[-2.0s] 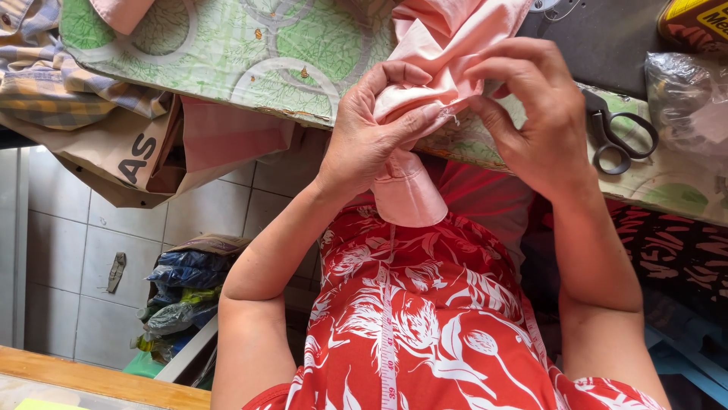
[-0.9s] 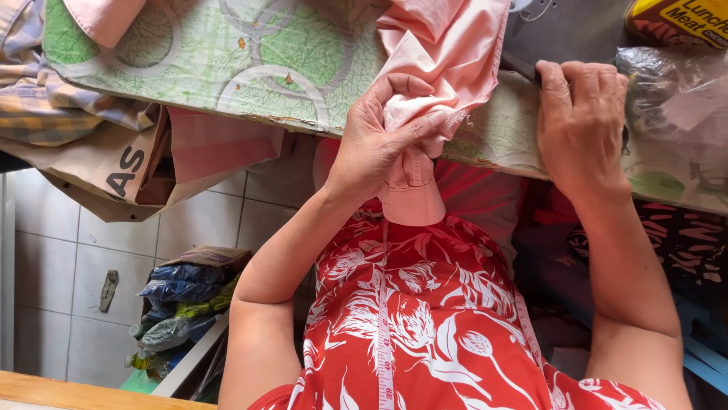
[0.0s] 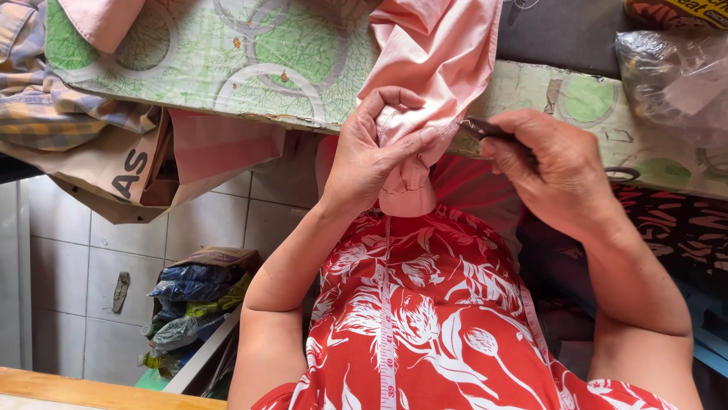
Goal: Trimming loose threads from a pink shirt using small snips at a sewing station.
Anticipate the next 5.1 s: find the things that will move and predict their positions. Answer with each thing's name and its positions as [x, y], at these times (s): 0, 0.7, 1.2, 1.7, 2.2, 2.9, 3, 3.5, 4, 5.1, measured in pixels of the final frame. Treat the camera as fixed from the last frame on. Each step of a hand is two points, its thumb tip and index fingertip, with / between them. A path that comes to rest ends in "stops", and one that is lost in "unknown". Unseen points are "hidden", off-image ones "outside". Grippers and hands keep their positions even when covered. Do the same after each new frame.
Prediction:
pink shirt: [432, 63] [417, 79] [416, 82] [417, 83] [419, 83] [419, 84] [418, 84] [421, 80] stops
black scissors: [523, 146] [493, 165] [492, 160] [498, 160] [502, 161] [505, 159] [505, 158] [516, 160] [508, 168] [503, 170]
left hand: [432, 132]/[418, 108] [418, 146]/[401, 117] [423, 147]/[402, 118] [424, 144]/[405, 117] [427, 144]/[409, 118] [432, 147]/[413, 121] [432, 148]/[414, 122] [430, 141]/[407, 115] [433, 140]/[412, 115] [435, 144]/[413, 121]
right hand: [486, 142]/[485, 131] [454, 157]/[455, 144] [458, 157]/[460, 144] [464, 157]/[463, 144] [468, 159]/[467, 148] [470, 157]/[469, 146] [468, 156]/[467, 145] [474, 149]/[472, 136] [468, 159]/[461, 140] [466, 161]/[462, 147]

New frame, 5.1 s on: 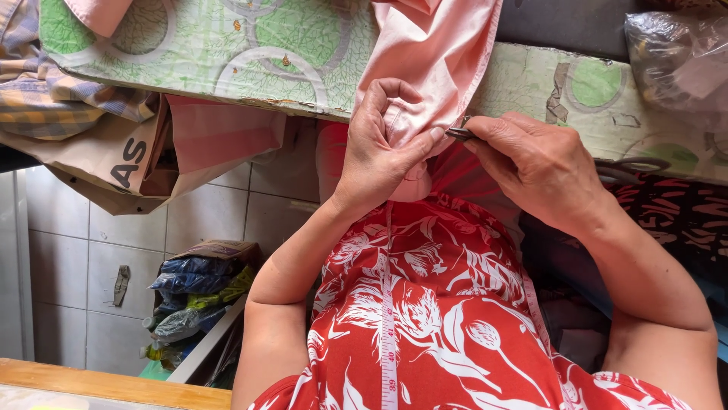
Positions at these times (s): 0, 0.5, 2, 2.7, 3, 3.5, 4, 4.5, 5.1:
left hand: [440, 128]/[418, 104] [442, 131]/[418, 106] [444, 130]/[416, 102] [450, 133]/[420, 102] [447, 131]/[419, 101] [449, 133]/[419, 104] [455, 136]/[423, 107] [458, 134]/[424, 110] [463, 139]/[427, 113]
right hand: [471, 145]/[467, 130] [471, 145]/[467, 125] [483, 131]/[477, 134] [470, 143]/[471, 129] [475, 142]/[477, 128] [472, 144]/[473, 131] [473, 135]/[476, 135] stops

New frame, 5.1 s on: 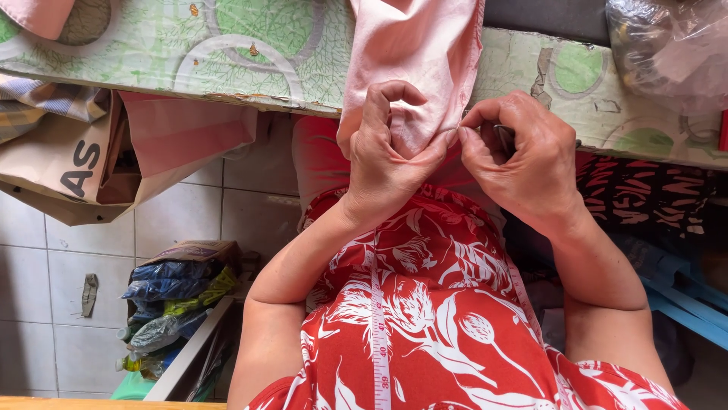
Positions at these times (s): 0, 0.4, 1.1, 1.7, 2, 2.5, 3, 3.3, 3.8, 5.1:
black scissors: [505, 140] [516, 135] [514, 151] [503, 125] [494, 124] [517, 140] [516, 141] [516, 141] [517, 141] [516, 148]
left hand: [454, 132]/[416, 105] [442, 126]/[412, 98] [454, 124]/[419, 100] [441, 118]/[414, 86] [447, 119]/[415, 86] [449, 120]/[412, 88] [448, 119]/[413, 87] [448, 119]/[411, 89] [451, 120]/[415, 88] [456, 121]/[421, 91]
right hand: [467, 125]/[470, 130] [484, 127]/[486, 114] [468, 128]/[472, 131] [495, 129]/[476, 121] [496, 123]/[476, 112] [472, 126]/[474, 113] [472, 128]/[473, 115] [472, 127]/[472, 114] [471, 127]/[472, 115] [478, 129]/[478, 118]

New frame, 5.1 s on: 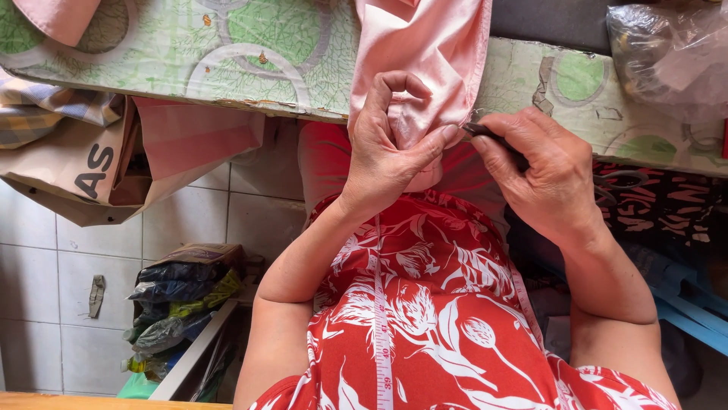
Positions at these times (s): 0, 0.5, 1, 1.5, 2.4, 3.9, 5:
black scissors: [515, 155] [516, 155] [512, 158] [511, 158] [512, 151] [518, 141] [511, 139]
left hand: [457, 128]/[422, 99] [457, 129]/[423, 101] [453, 126]/[424, 101] [454, 126]/[425, 101] [455, 124]/[425, 98] [461, 130]/[436, 110] [462, 132]/[438, 112]

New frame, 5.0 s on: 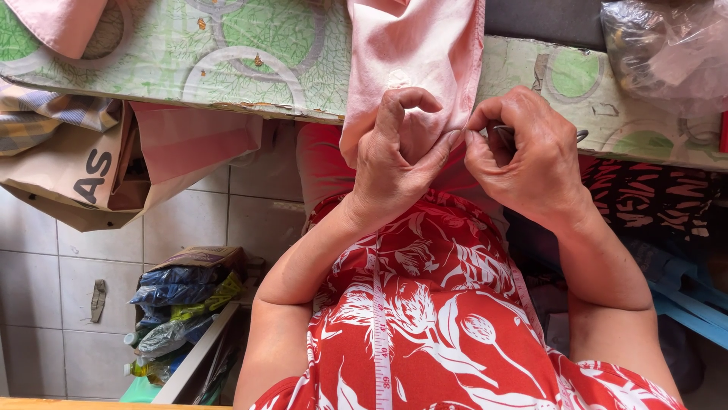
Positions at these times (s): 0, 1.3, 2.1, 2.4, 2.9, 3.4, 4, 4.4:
pink shirt: [415, 61] [411, 62] [406, 59] [409, 58] [410, 58] [407, 55] [408, 45] [410, 40]
black scissors: [506, 137] [508, 137] [577, 107] [520, 125] [509, 141] [506, 120] [502, 93] [520, 126]
left hand: [457, 131]/[432, 111] [442, 135]/[414, 112] [439, 132]/[412, 110] [431, 123]/[408, 104] [446, 122]/[416, 100] [429, 117]/[401, 91] [429, 108]/[400, 82] [443, 108]/[407, 83]
right hand: [481, 130]/[476, 126] [449, 133]/[469, 123] [510, 83]/[522, 80] [464, 110]/[479, 100] [480, 129]/[476, 135] [508, 110]/[471, 94] [492, 95]/[465, 97] [468, 118]/[471, 105]

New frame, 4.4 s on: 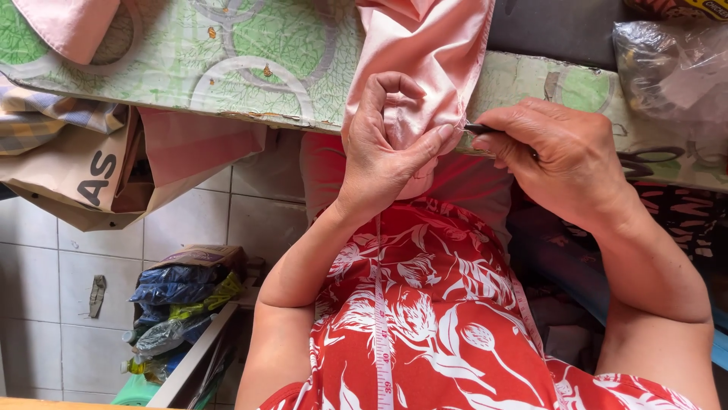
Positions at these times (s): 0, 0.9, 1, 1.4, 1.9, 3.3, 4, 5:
left hand: [452, 128]/[417, 101] [462, 134]/[428, 101] [458, 130]/[427, 98] [459, 128]/[429, 96] [460, 129]/[430, 97] [460, 130]/[434, 101] [462, 135]/[437, 106] [460, 128]/[431, 95]
right hand: [476, 138]/[480, 125] [470, 140]/[471, 141] [476, 142]/[476, 138] [478, 142]/[477, 131] [476, 141]/[473, 127] [475, 154]/[478, 150] [477, 148]/[481, 160] [475, 142]/[477, 130]

